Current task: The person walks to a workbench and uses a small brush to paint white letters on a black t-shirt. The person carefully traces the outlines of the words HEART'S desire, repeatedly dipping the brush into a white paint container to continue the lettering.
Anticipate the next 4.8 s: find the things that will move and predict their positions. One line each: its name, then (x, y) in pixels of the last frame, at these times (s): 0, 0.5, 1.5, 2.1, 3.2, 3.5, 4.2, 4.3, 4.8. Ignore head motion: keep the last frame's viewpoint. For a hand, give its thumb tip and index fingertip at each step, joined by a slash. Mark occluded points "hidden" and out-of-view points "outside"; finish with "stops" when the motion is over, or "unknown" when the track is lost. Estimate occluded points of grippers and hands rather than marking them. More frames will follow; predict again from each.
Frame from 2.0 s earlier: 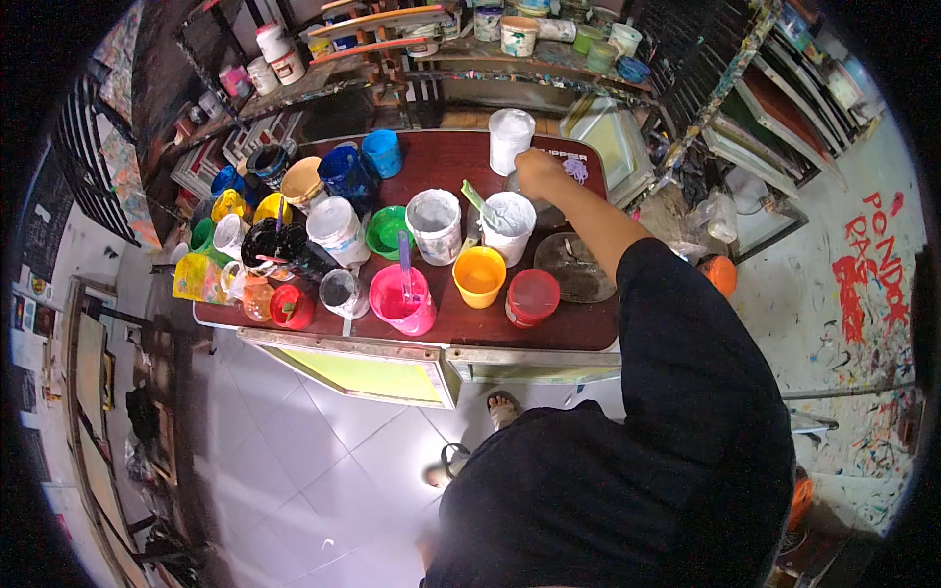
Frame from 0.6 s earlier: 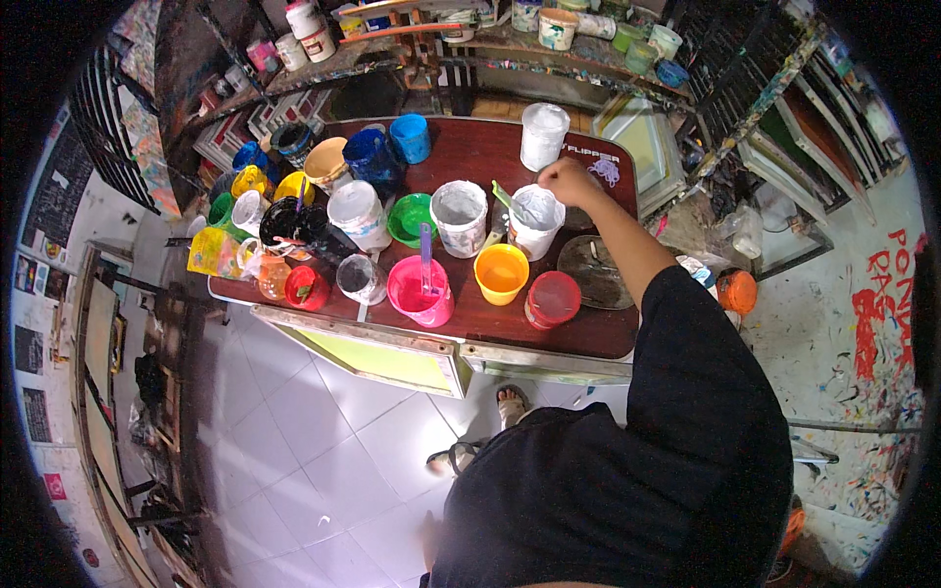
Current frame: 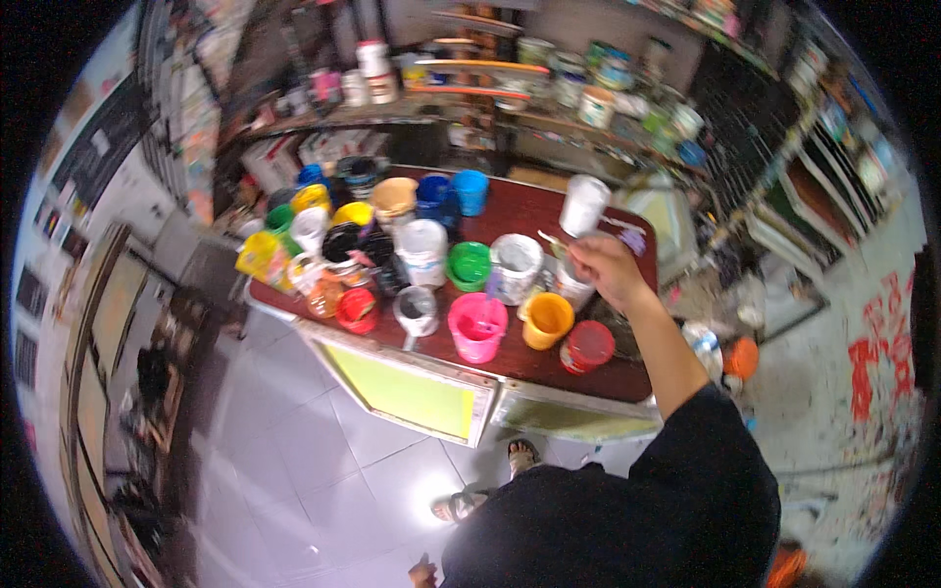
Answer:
small thin paintbrush with white tip: (554, 241) (304, 493) outside outside hidden hidden hidden hidden hidden
left hand: (421, 553)/(423, 548) outside outside outside outside outside unknown
right hand: (572, 252)/(569, 263) (314, 491)/(318, 495) outside outside unknown

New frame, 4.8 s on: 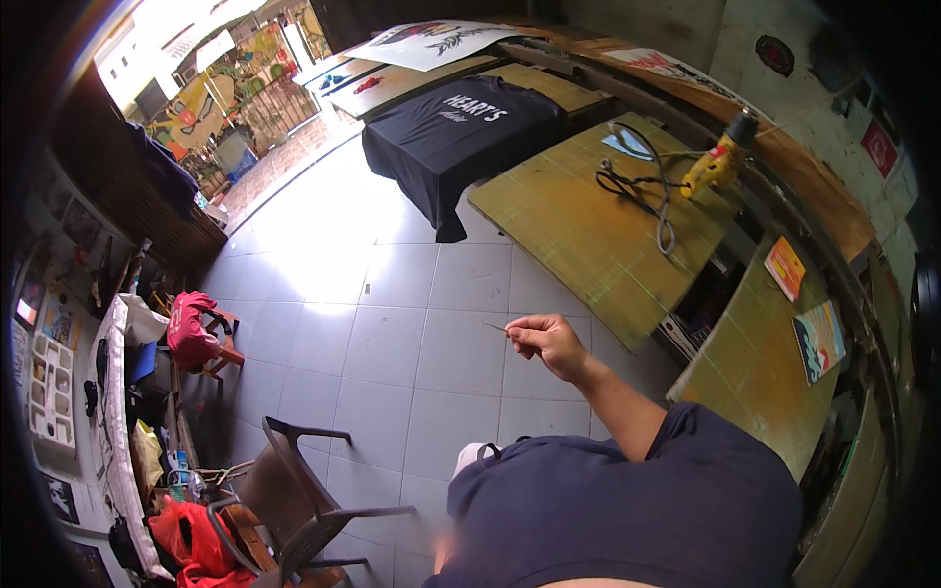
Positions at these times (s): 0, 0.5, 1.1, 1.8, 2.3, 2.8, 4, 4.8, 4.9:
small thin paintbrush with white tip: (498, 328) (484, 175) (478, 113) (491, 99) (480, 100) (477, 107) (475, 113) stops
left hand: (451, 526)/(453, 537) (335, 305)/(341, 303) (283, 67)/(298, 44) (449, 75)/(451, 75) (465, 89)/(463, 89) stops
right hand: (513, 333)/(507, 336) (491, 182)/(486, 183) (481, 118)/(478, 118) (489, 104)/(492, 106) (482, 105)/(483, 105) (481, 109)/(480, 108) stops

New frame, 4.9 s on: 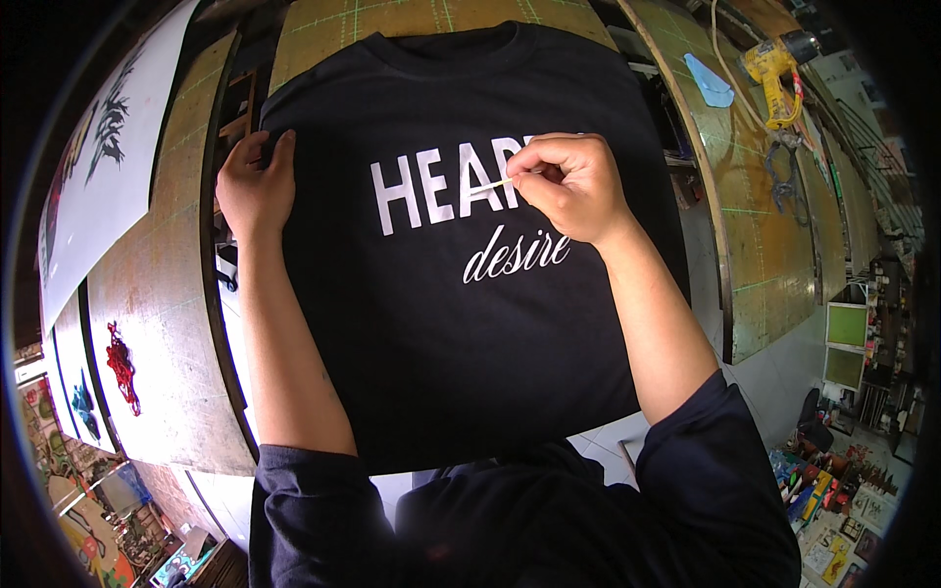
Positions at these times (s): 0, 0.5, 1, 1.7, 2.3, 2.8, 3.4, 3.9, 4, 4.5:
small thin paintbrush with white tip: (493, 187) (491, 187) (490, 187) (501, 175) (489, 190) (489, 181) (512, 176) (507, 180) stops
right hand: (522, 179)/(514, 179) (521, 181)/(513, 181) (522, 179)/(514, 180) (529, 163)/(525, 171) (520, 177)/(516, 181) (524, 165)/(520, 172) (545, 157)/(538, 164) (538, 165)/(530, 169) stops

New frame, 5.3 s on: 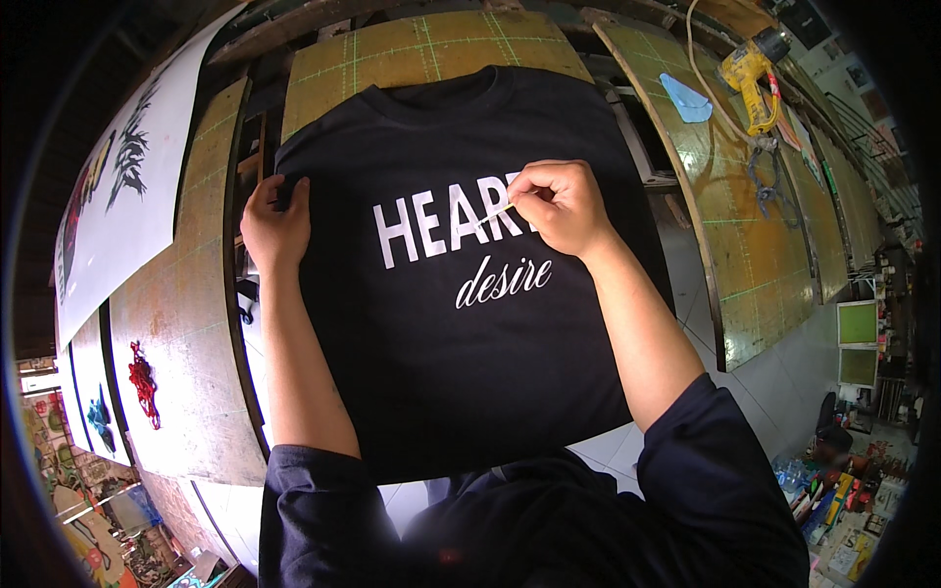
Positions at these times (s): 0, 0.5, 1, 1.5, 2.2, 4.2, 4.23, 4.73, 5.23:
small thin paintbrush with white tip: (494, 215) (496, 214) (482, 185) (481, 189) (480, 190) (482, 198) (481, 197) (478, 171) (480, 180)
right hand: (521, 194)/(516, 202) (520, 193)/(515, 199) (507, 182)/(503, 185) (503, 185)/(499, 188) (504, 185)/(501, 189) (503, 188)/(500, 192) (504, 190)/(501, 194) (509, 173)/(505, 172) (507, 181)/(502, 180)

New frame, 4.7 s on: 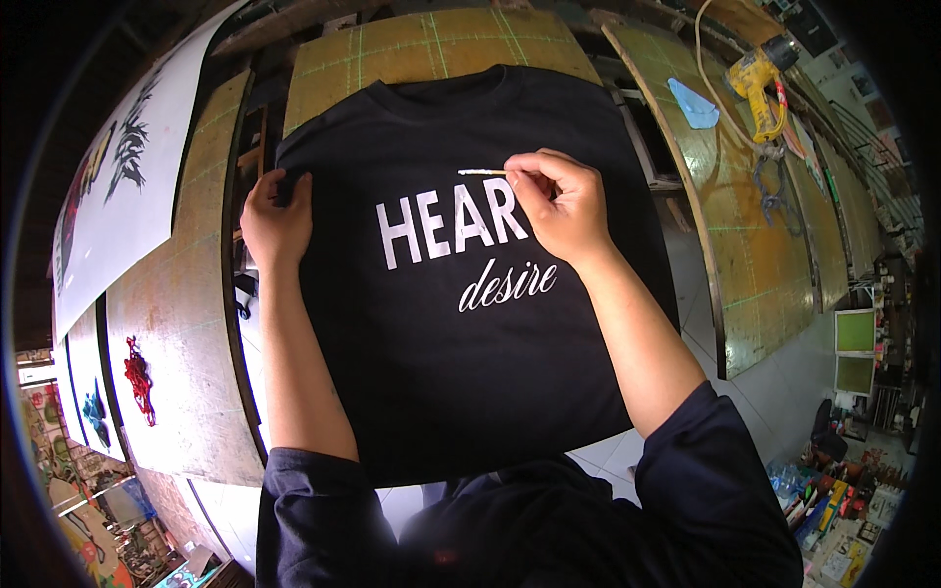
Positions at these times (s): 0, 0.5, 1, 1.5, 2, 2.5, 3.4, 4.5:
small thin paintbrush with white tip: (484, 172) (485, 181) (487, 192) (484, 193) (485, 193) (486, 190) (589, 128) (564, 135)
left hand: (306, 177)/(280, 175) (307, 180)/(284, 175) (306, 178)/(281, 173) (307, 176)/(282, 173) (306, 177)/(280, 173) (306, 176)/(281, 172) (304, 167)/(277, 160) outside
right hand: (516, 175)/(512, 174) (513, 183)/(508, 182) (510, 188)/(511, 194) (509, 190)/(511, 195) (507, 189)/(508, 195) (509, 189)/(509, 194) (606, 141)/(599, 140) (586, 141)/(582, 141)

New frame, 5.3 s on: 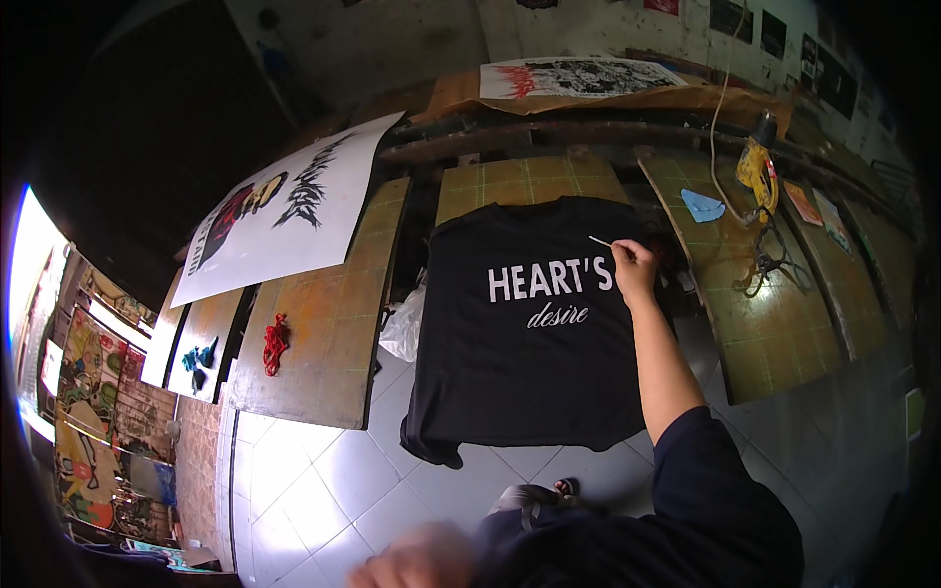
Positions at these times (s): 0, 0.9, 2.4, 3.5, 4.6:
small thin paintbrush with white tip: (601, 243) (596, 234) (582, 262) stops
left hand: (416, 411)/(416, 387) (441, 259)/(426, 265) unknown
right hand: (614, 243)/(613, 244) (609, 240)/(604, 236) (594, 252)/(592, 256) stops

